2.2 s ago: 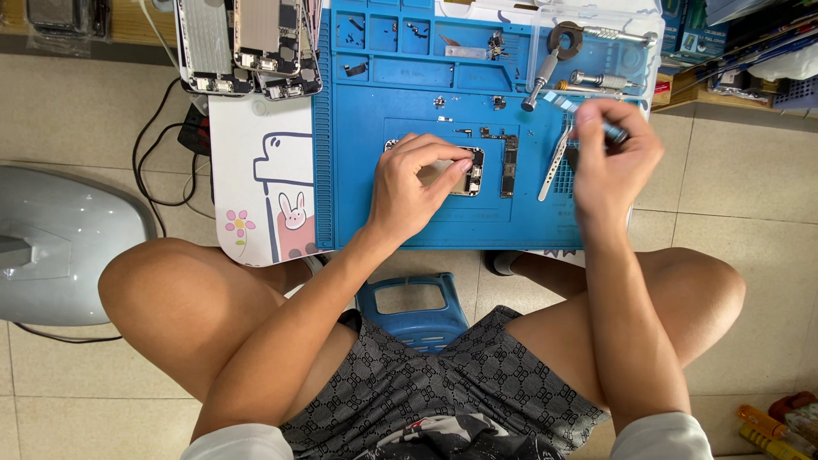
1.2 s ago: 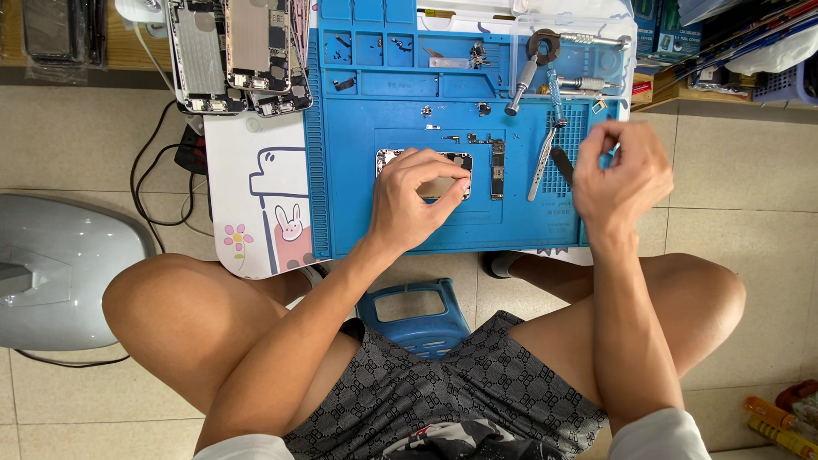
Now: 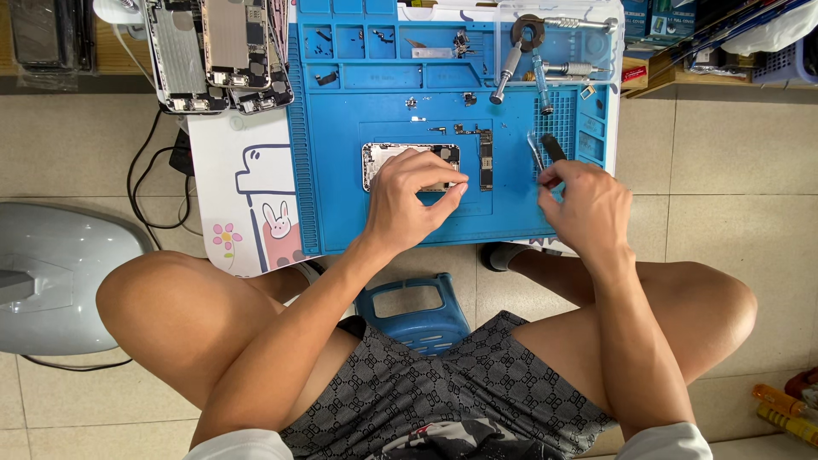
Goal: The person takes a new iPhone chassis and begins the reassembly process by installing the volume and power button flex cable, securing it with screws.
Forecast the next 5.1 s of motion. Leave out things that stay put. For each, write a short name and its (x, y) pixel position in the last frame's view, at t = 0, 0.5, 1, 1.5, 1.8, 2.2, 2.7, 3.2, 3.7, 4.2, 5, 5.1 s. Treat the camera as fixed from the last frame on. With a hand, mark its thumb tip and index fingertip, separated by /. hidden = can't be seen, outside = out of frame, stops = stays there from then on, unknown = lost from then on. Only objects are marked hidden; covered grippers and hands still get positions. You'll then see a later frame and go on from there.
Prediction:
curved metal tweezers: (539, 164) (579, 166) (576, 176) (542, 205) (541, 205) (537, 208) (535, 211) (555, 194) (546, 193) (546, 192) (551, 191) (561, 182)
tiny screw: hidden hidden hidden (482, 194) (483, 195) (482, 198) (482, 196) (501, 197) (499, 195) (500, 193) (504, 192) hidden
left hand: (460, 182)/(466, 181) (468, 184)/(467, 183) (465, 186)/(470, 190) (473, 193)/(478, 198) (473, 195)/(478, 199) (472, 196)/(478, 198) (477, 197)/(482, 198) (455, 200)/(458, 174) (442, 193)/(450, 174) stops
right hand: (544, 188)/(548, 183) (583, 168)/(582, 151) (545, 172)/(540, 167) (510, 200)/(507, 199) (510, 201)/(507, 200) (506, 204)/(504, 203) (506, 205)/(502, 208) (532, 192)/(530, 192) (527, 193)/(521, 192) (526, 193)/(521, 191) (528, 192)/(524, 187) (538, 185)/(537, 181)

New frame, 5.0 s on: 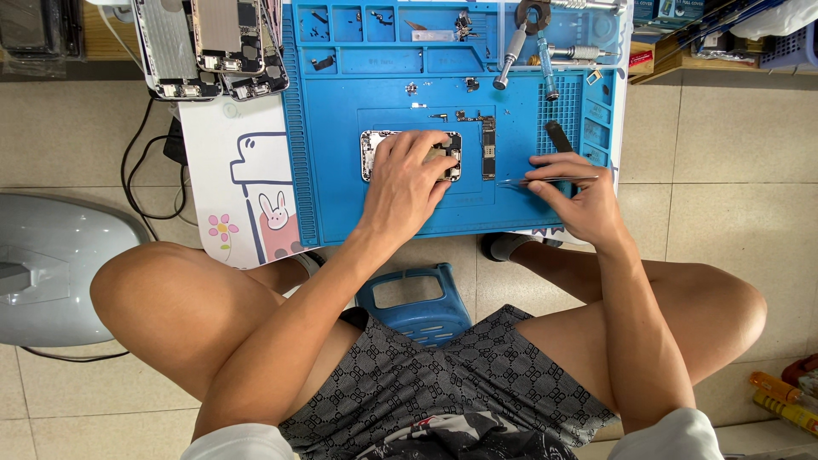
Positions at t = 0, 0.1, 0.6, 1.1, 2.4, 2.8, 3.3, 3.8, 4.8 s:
blue precision screwdriver: (546, 69) (546, 69) (546, 69) (546, 69) (546, 69) (546, 69) (546, 69) (546, 69) (576, 58)
curved metal tweezers: (556, 180) (567, 171) (744, 132) (813, 96) (637, 135) (560, 140) (556, 152) (572, 155) (572, 155)
blue plastic stool: (410, 307) (410, 307) (417, 310) (421, 335) (424, 372) stops
left hand: (442, 182)/(450, 167) (444, 182)/(450, 167) (475, 319)/(471, 299) (447, 375)/(466, 331) (457, 187)/(463, 162) (412, 189)/(422, 138) (432, 200)/(437, 150) (435, 199)/(437, 151) (447, 217)/(442, 154)
right hand: (531, 181)/(527, 176) (541, 174)/(541, 170) (736, 124)/(711, 112) (786, 86)/(740, 71) (611, 121)/(587, 120) (549, 162)/(546, 159) (548, 171)/(543, 155) (589, 122)/(596, 121) (579, 47)/(574, 34)

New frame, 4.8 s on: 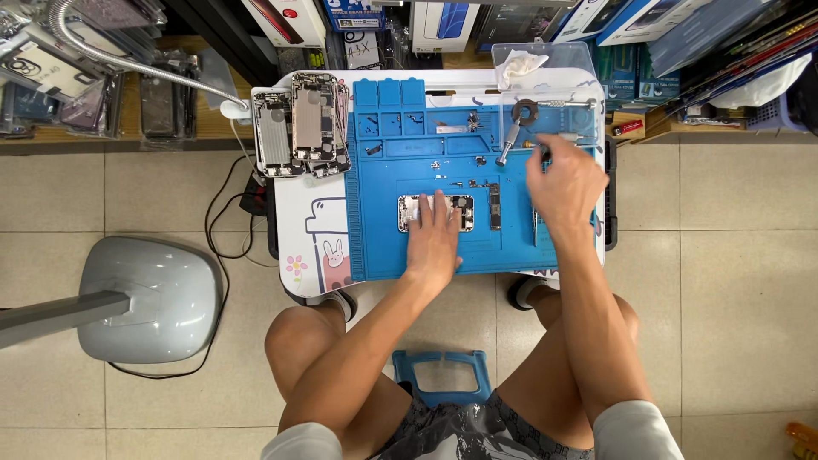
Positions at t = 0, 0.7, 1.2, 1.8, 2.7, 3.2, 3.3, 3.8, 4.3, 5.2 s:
blue precision screwdriver: (542, 155) (484, 208) (476, 206) (470, 206) (460, 205) stops
right hand: (542, 149)/(538, 141) (479, 189)/(489, 187) (472, 196)/(481, 195) (470, 196)/(478, 194) (468, 189)/(469, 186) (467, 190)/(465, 185) (466, 194)/(460, 185) (463, 193)/(466, 187) stops

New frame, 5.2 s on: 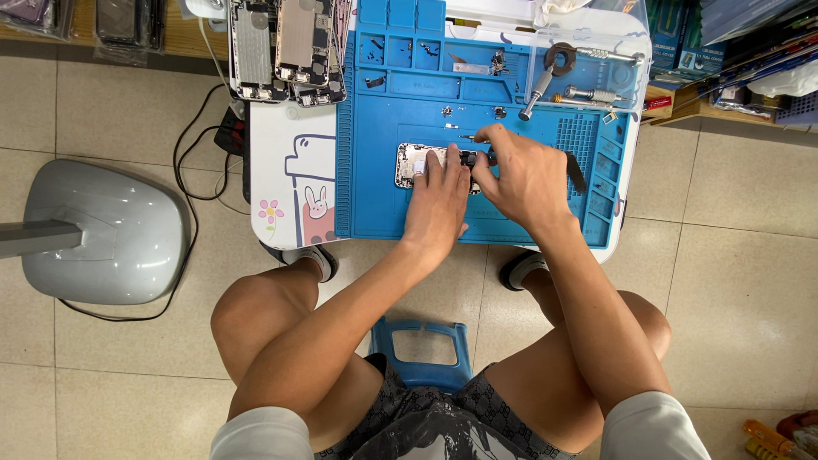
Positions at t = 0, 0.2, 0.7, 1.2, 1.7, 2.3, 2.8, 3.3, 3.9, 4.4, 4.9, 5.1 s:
blue precision screwdriver: (487, 153) (489, 155) (487, 153) (484, 160) (484, 160) (488, 159) (503, 152) (495, 156) (538, 137) (545, 133) (592, 97) (613, 78)
left hand: (464, 229)/(463, 172) (464, 229)/(463, 172) (465, 230)/(463, 170) (464, 229)/(464, 171) (464, 229)/(464, 170) (464, 229)/(464, 169) (463, 227)/(465, 169) (464, 227)/(465, 169) (471, 174)/(463, 156) (484, 140)/(484, 124) (482, 139)/(485, 134) (484, 143)/(489, 139)
right hand: (481, 148)/(482, 141) (482, 146)/(490, 144) (479, 152)/(481, 140) (479, 161)/(482, 157) (477, 161)/(478, 142) (482, 159)/(485, 151) (491, 155)/(494, 139) (484, 156)/(487, 143) (520, 129)/(530, 119) (538, 121)/(544, 123) (589, 86)/(585, 83) (611, 81)/(619, 64)

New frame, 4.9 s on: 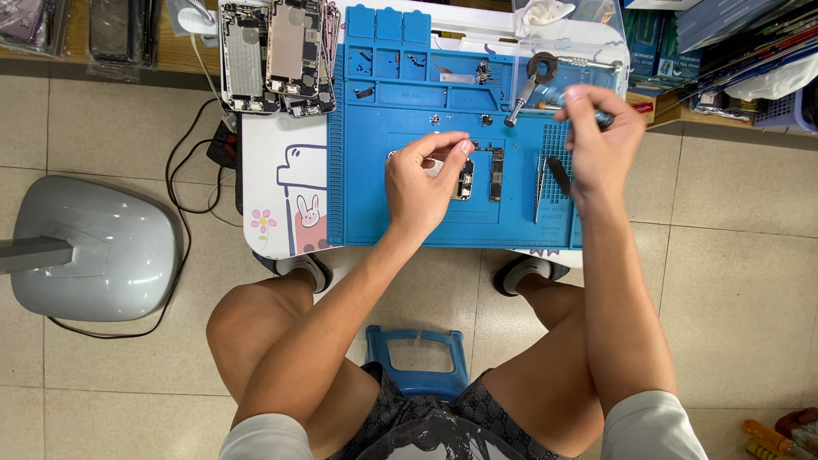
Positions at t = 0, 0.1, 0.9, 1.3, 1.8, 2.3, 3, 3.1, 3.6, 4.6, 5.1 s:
blue precision screwdriver: (570, 102) (589, 84) (552, 103) (555, 112) stops
curved metal tweezers: (539, 188) (539, 188) (539, 188) (539, 188) (546, 213) (622, 150) (612, 149) (610, 151) (605, 153) (592, 159) (544, 217)
left hand: (466, 145)/(469, 140) (469, 148)/(473, 145) (472, 159)/(478, 151) (484, 172)/(492, 168) (498, 179)/(505, 174) (496, 170)/(503, 166) (499, 172)/(505, 172) (499, 172)/(506, 173) (499, 172)/(506, 175) (499, 175)/(505, 177) (447, 219)/(451, 189)
right hand: (568, 92)/(564, 89) (589, 87)/(596, 71) (545, 100)/(560, 85) (555, 178)/(552, 175) (543, 191)/(537, 196) (561, 139)/(563, 130) (543, 150)/(535, 160) (544, 150)/(534, 161) (541, 150)/(531, 160) (542, 156)/(530, 170) (515, 200)/(515, 205)

